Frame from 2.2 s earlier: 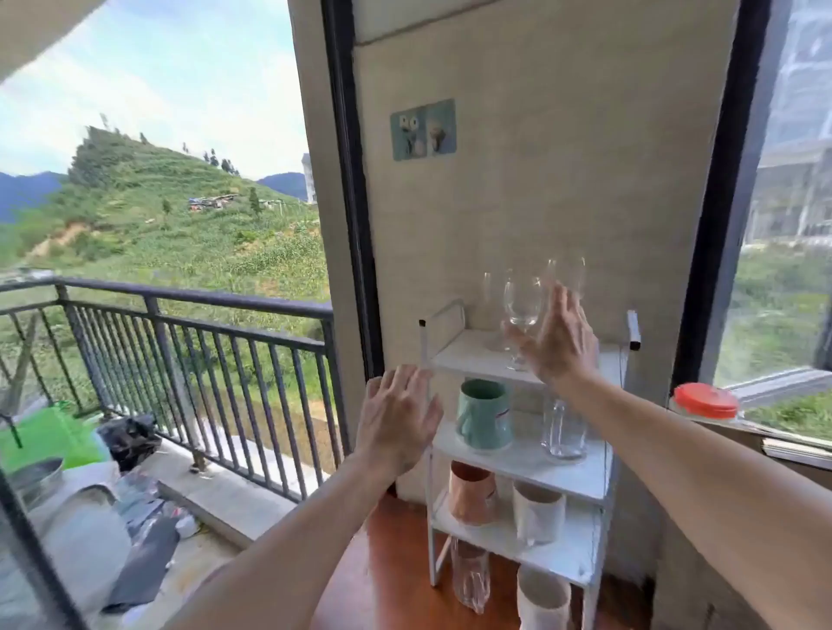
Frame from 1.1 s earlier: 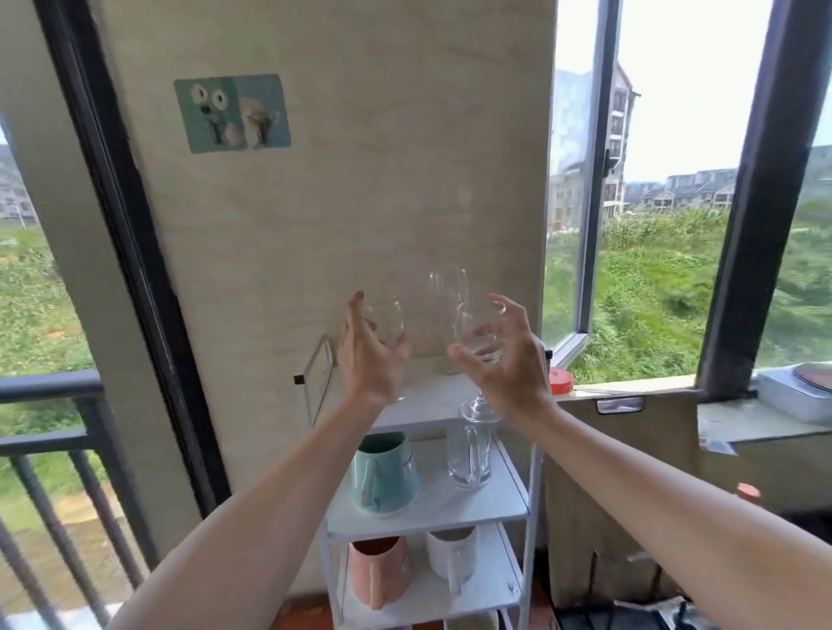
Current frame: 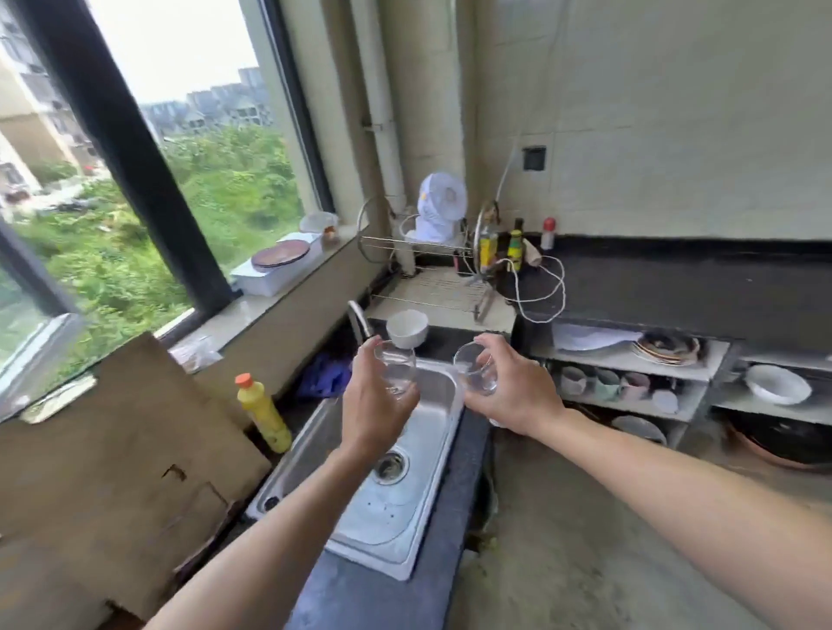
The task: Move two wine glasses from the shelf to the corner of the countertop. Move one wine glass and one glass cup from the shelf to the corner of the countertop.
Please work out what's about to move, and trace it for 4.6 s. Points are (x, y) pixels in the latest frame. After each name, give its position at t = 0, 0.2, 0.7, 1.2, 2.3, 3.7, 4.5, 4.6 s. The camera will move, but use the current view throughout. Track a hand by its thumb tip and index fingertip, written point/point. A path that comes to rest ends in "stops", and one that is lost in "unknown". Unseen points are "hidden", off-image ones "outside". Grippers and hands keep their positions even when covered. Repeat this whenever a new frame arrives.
small wine glass: (397, 373) (500, 359) (739, 317) (826, 268) outside hidden hidden hidden
small wine glass: (477, 373) (591, 373) outside outside outside outside hidden hidden
left hand: (416, 385)/(383, 339) (517, 371)/(500, 325) (769, 329)/(754, 285) outside outside outside (772, 225)/(762, 219) (779, 243)/(767, 239)
right hand: (461, 391)/(474, 342) (572, 388)/(593, 345) (828, 341)/outside outside outside outside (759, 207)/(747, 198) (754, 222)/(740, 211)

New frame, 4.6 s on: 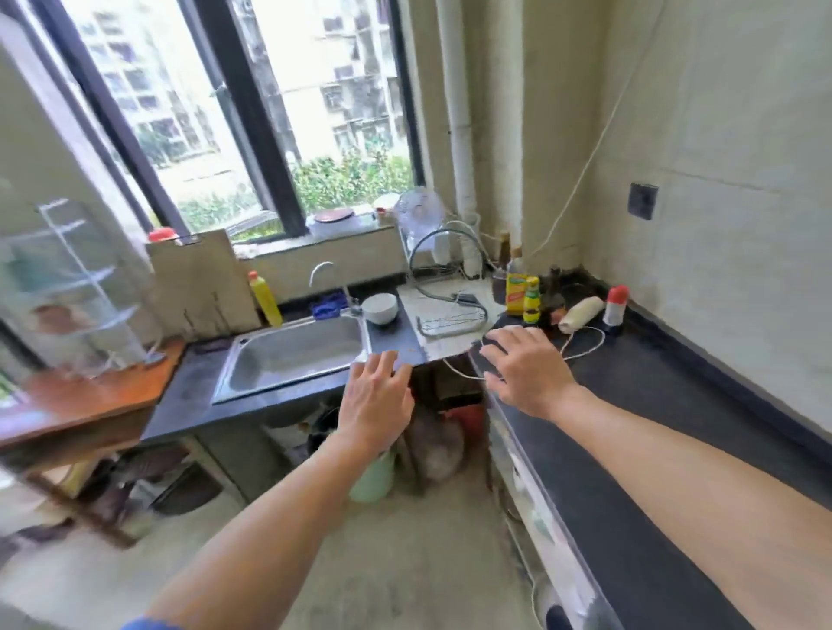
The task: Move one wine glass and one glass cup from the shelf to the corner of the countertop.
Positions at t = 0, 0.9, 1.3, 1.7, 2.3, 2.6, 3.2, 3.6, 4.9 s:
large wine glass: hidden (32, 198) (32, 198) (32, 198) (32, 198) (32, 198) (32, 198) (1, 207) (74, 273)
clear glass cup with handle: hidden (70, 263) (70, 263) (70, 263) (70, 263) (70, 263) (70, 263) (70, 263) (42, 269)
left hand: (403, 396)/(400, 382) outside outside outside outside outside outside/(4, 249) outside (39, 272)/(20, 280)
right hand: (494, 381)/(495, 358) (83, 387)/(74, 369) outside outside outside outside/(1, 181) (11, 198)/(21, 174) outside (53, 269)/(64, 244)

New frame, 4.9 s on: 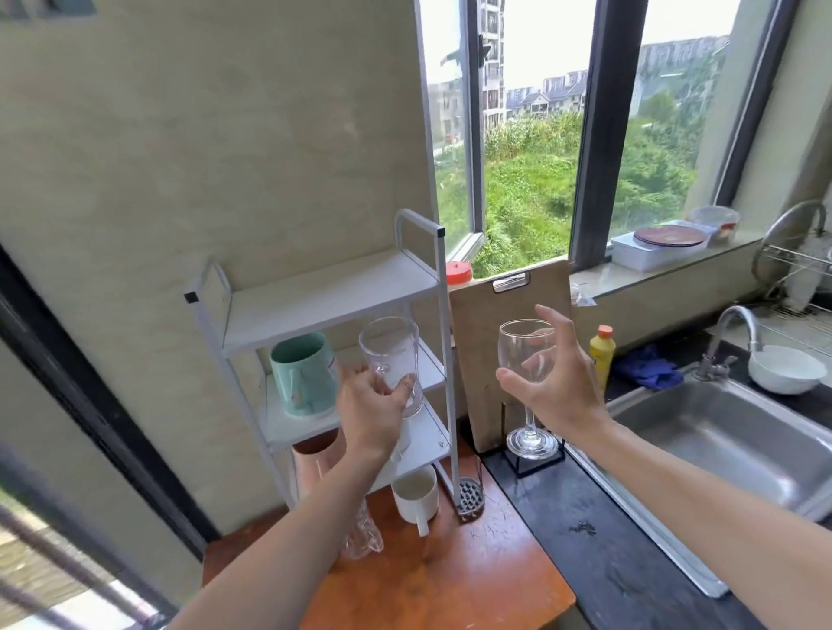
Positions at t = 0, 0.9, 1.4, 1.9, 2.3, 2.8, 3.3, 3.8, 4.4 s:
large wine glass: (528, 374) outside outside hidden hidden hidden hidden hidden hidden
clear glass cup with handle: (393, 364) outside outside hidden hidden hidden hidden hidden outside
left hand: (411, 373)/(387, 401) outside outside unknown
right hand: (499, 370)/(535, 308) outside unknown

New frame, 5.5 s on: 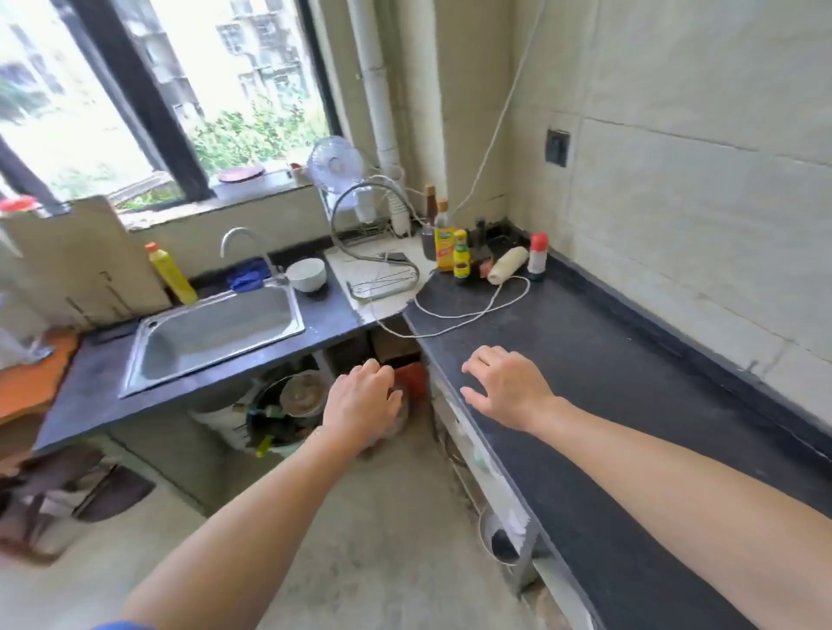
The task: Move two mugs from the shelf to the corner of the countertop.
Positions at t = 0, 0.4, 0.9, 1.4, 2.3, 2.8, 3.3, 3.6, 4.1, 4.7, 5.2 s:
salmon pink mug: hidden outside outside outside outside outside outside outside outside outside (80, 328)
white mug: hidden outside outside outside outside outside outside outside outside outside (101, 362)
left hand: (401, 387)/(389, 386) (71, 479)/(58, 479) outside outside outside outside outside outside outside outside (81, 349)/(53, 344)
right hand: (464, 391)/(471, 373) (181, 447)/(189, 424) outside outside outside outside outside outside outside outside/(1, 359) (96, 384)/(85, 395)

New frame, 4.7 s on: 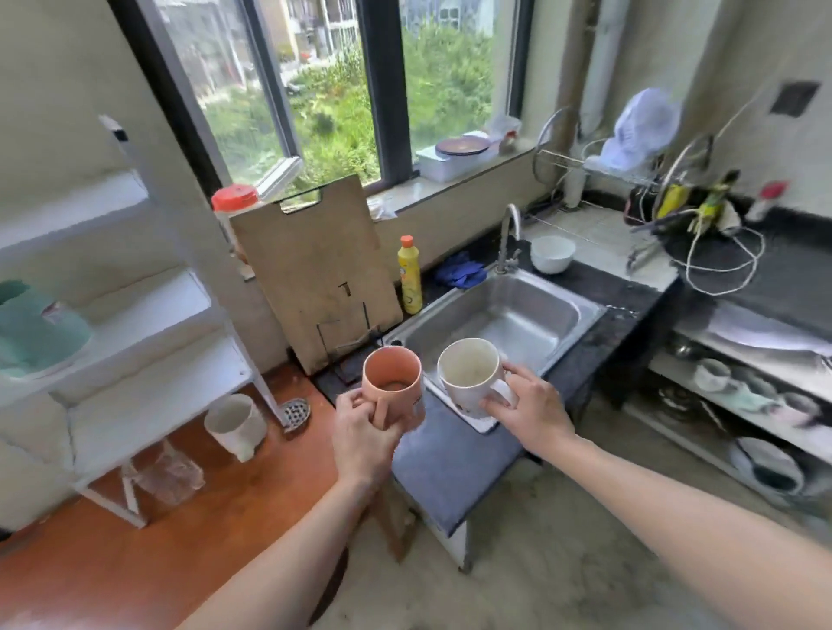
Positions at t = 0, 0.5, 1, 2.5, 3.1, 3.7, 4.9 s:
salmon pink mug: (394, 386) (654, 321) outside outside outside outside hidden
white mug: (471, 375) (750, 352) outside outside outside outside hidden
left hand: (408, 421)/(388, 418) (649, 352)/(629, 351) outside outside outside outside outside
right hand: (483, 400)/(504, 401) (753, 382)/(785, 396) outside outside outside outside outside

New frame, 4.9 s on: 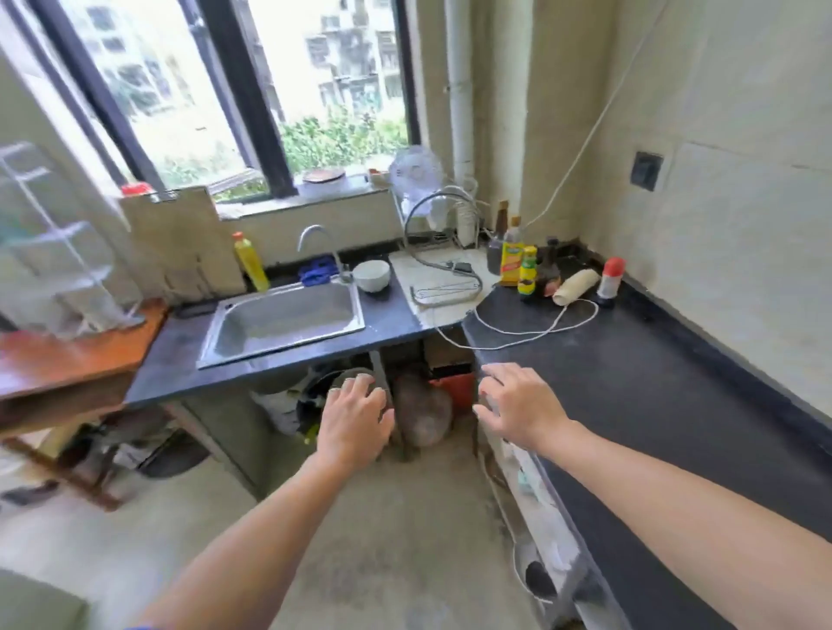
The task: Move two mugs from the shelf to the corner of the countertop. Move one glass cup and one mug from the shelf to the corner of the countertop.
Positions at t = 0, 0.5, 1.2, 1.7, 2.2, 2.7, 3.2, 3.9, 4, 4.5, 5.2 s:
clear glass cup with handle: hidden (58, 322) (58, 322) (58, 322) (58, 322) (58, 322) (58, 322) (41, 322) (47, 322) (99, 311) (222, 336)
white mug: hidden (101, 314) (101, 314) (101, 314) (101, 314) (101, 314) (101, 314) (92, 324) (94, 322) (141, 331) (221, 402)
left hand: (387, 416)/(375, 413) (65, 505)/(46, 499) outside outside outside (16, 323)/(17, 327) (55, 321)/(54, 326) (37, 326)/(19, 331) (41, 325)/(29, 333) (92, 321)/(69, 322) (215, 348)/(198, 337)
right hand: (482, 415)/(492, 401) (172, 446)/(186, 426) (22, 387)/(31, 370) outside (26, 329)/(38, 323) (68, 314)/(85, 317) (86, 319)/(100, 321) (80, 326)/(96, 319) (81, 326)/(98, 316) (120, 342)/(137, 341) (199, 413)/(215, 425)

